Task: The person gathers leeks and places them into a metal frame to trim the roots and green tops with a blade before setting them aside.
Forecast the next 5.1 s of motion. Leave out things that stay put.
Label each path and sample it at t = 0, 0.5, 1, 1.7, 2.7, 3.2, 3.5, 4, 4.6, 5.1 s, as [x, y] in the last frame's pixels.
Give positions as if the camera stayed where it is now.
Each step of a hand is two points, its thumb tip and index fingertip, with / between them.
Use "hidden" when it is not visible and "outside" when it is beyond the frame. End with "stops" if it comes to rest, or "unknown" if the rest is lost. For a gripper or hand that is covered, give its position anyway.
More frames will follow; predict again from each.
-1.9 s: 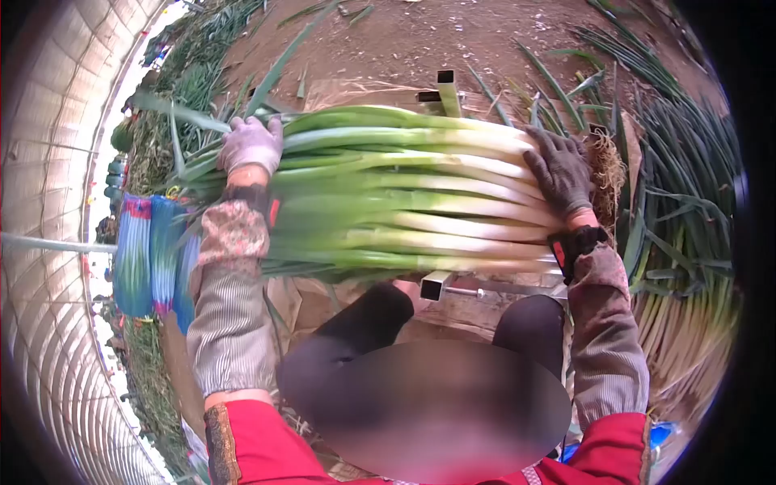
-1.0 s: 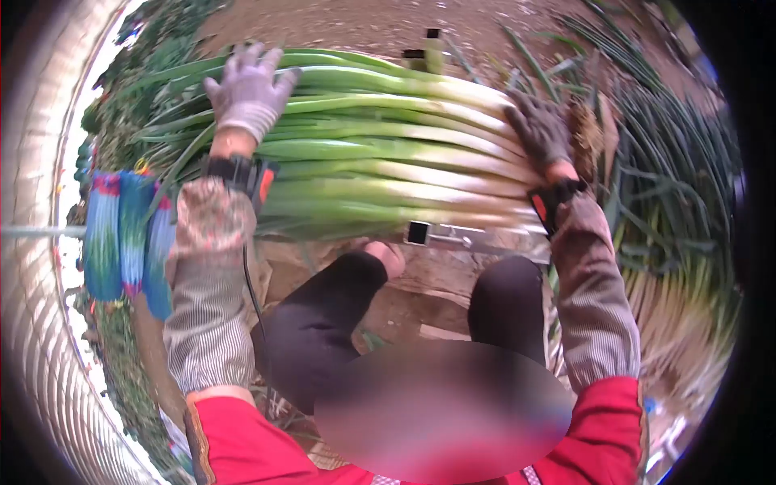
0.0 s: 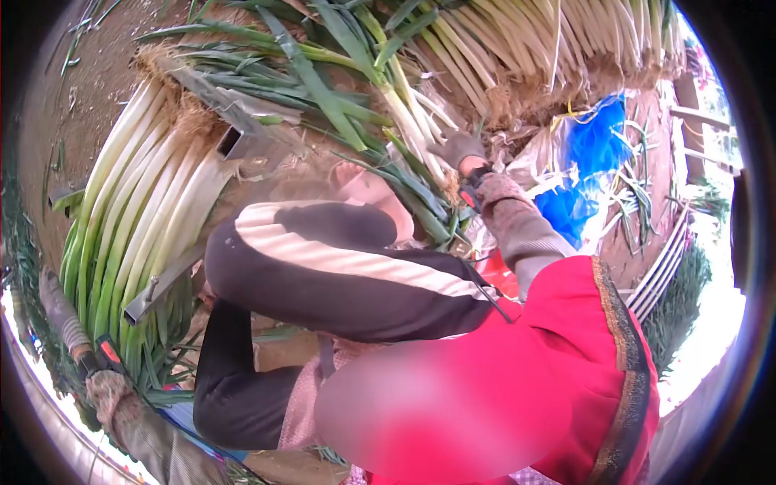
first small bunch of leeks: [388, 87] [403, 71] [425, 106] [405, 94] [136, 320] [125, 291] [127, 290] [135, 270] stops
second small bunch of leeks: [321, 57] [321, 57] [321, 57] [321, 57] [321, 57] [321, 57] [321, 57] [321, 57] [352, 63] [361, 68]
left hand: [50, 277]/[44, 268] [381, 83]/[365, 76] [418, 106]/[418, 106] [428, 69]/[429, 77] [139, 347]/[148, 336] [119, 284]/[104, 281] [128, 288]/[117, 283] [131, 293]/[110, 281] [71, 227]/[61, 201] [384, 6]/outside
right hand: [431, 147]/[443, 136] [444, 165]/[447, 155] [489, 219]/[487, 192] [524, 275]/[513, 228] [196, 161]/[170, 160] [146, 198]/[143, 193] [158, 187]/[156, 184] [418, 108]/[418, 103] [452, 125]/[453, 122] [461, 135]/[467, 126]

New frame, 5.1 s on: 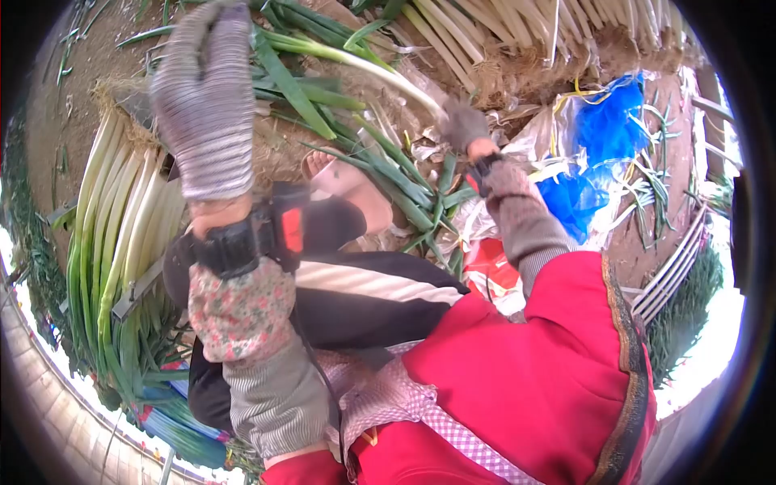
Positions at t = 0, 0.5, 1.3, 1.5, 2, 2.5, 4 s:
second small bunch of leeks: [325, 52] [350, 62] [332, 59] [328, 52] [299, 69] [294, 82] [390, 96]
left hand: [233, 19]/[231, 2] [322, 86]/[320, 86] [368, 64]/[362, 53] [351, 59]/[349, 50] [320, 64]/[316, 58] [331, 80]/[323, 72] [406, 94]/[405, 89]
right hand: [437, 119]/[446, 108] [457, 139]/[463, 127] [407, 148]/[407, 120] [401, 167]/[405, 158] [448, 154]/[440, 129] [468, 46]/[484, 30] [468, 261]/[465, 250]

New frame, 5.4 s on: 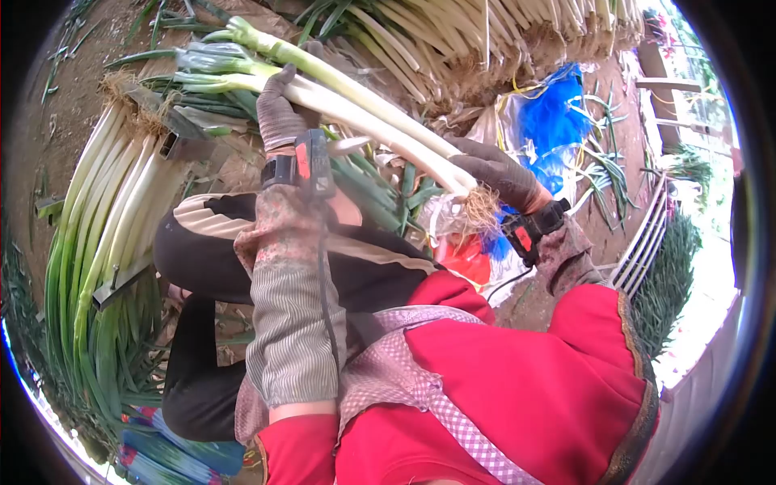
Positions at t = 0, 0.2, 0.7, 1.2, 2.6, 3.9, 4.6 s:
second small bunch of leeks: [301, 82] [302, 85] [290, 75] [265, 80] [75, 290] [75, 288] [77, 316]
left hand: [293, 66]/[293, 49] [289, 61]/[282, 53] [276, 53]/[272, 47] [278, 60]/[279, 61] [70, 344]/[63, 342] [74, 272]/[67, 277] [81, 378]/[81, 382]
right hand: [454, 160]/[433, 147] [467, 138]/[470, 111] [368, 141]/[362, 141] [482, 138]/[487, 117] [127, 159]/[112, 159] [99, 193]/[94, 191] [100, 199]/[95, 197]

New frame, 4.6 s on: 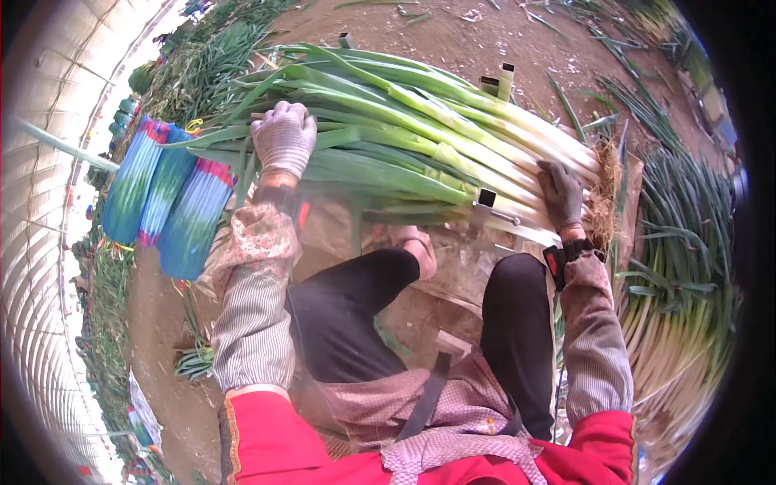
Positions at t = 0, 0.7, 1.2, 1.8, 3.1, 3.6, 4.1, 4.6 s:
second small bunch of leeks: [418, 131] [421, 123] [434, 126] [445, 129] [441, 127] [450, 129] [454, 129] [441, 134]
left hand: [316, 115]/[308, 112] [357, 112]/[337, 104] [407, 104]/[402, 83] [421, 118]/[420, 103] [443, 102]/[440, 95] [422, 110]/[423, 110] [445, 147]/[443, 146] [247, 255]/[247, 241]
right hand: [543, 174]/[542, 165] [543, 174]/[543, 164] [544, 173]/[542, 164] [540, 167]/[540, 159] [482, 149]/[487, 134] stops

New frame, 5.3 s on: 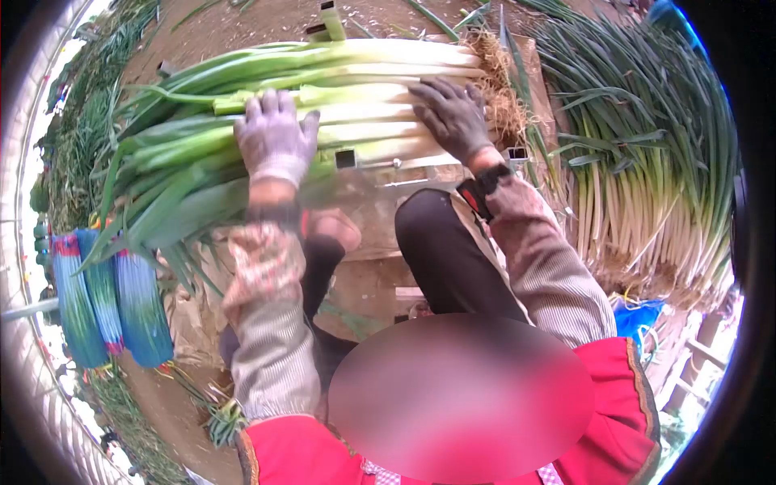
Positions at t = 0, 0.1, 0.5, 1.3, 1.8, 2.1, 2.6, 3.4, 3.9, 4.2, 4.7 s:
bunch of three leeks: hidden hidden hidden [596, 170] [596, 170] [594, 166] [587, 171] [621, 169] [623, 259] [648, 304] [634, 194]
left hand: [308, 113]/[283, 94] [313, 115]/[286, 94] [314, 109]/[287, 85] [273, 110]/[254, 86] [234, 72]/[222, 54] [431, 52]/[420, 27] [615, 128]/[613, 117] [630, 178]/[618, 175] [594, 231]/[577, 243] [637, 295]/[632, 290] [656, 197]/[643, 190]
right hand: [420, 109]/[415, 89] [423, 112]/[416, 91] [438, 107]/[433, 87] [599, 254]/[600, 251] [595, 230]/[601, 228] [585, 227]/[587, 223] [576, 230]/[574, 235] [608, 228]/[598, 228] [620, 362]/[598, 353] [607, 420]/[592, 404] [621, 320]/[606, 313]

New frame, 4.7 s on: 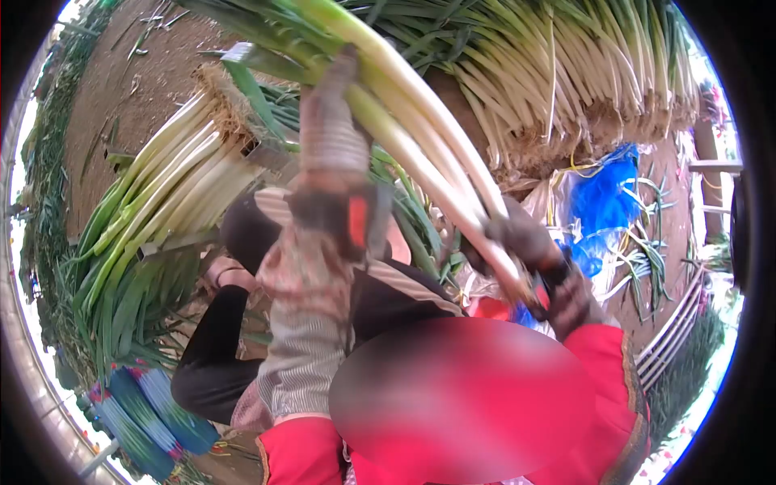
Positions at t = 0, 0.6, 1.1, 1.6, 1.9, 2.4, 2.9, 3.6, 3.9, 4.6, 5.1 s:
bunch of three leeks: [358, 75] [371, 114] [375, 110] [391, 87] [382, 97] [379, 116] [370, 110] [190, 93] [83, 200] [127, 194] [125, 207]
left hand: [353, 55]/[364, 60] [393, 130]/[398, 138] [374, 144]/[376, 147] [334, 152]/[320, 160] [392, 136]/[374, 149] [400, 130]/[406, 139] [414, 130]/[420, 137] [52, 181]/[78, 116] [44, 255]/[59, 225] [120, 216]/[108, 209] [125, 246]/[110, 238]
right hand: [479, 227]/[464, 225] [430, 194]/[427, 202] [435, 197]/[448, 185] [470, 164]/[472, 162] [448, 180]/[453, 184] [445, 186]/[437, 179] [431, 204]/[435, 180] [418, 226]/[404, 153] [187, 127]/[169, 113] [160, 164]/[153, 154] [161, 173]/[153, 167]

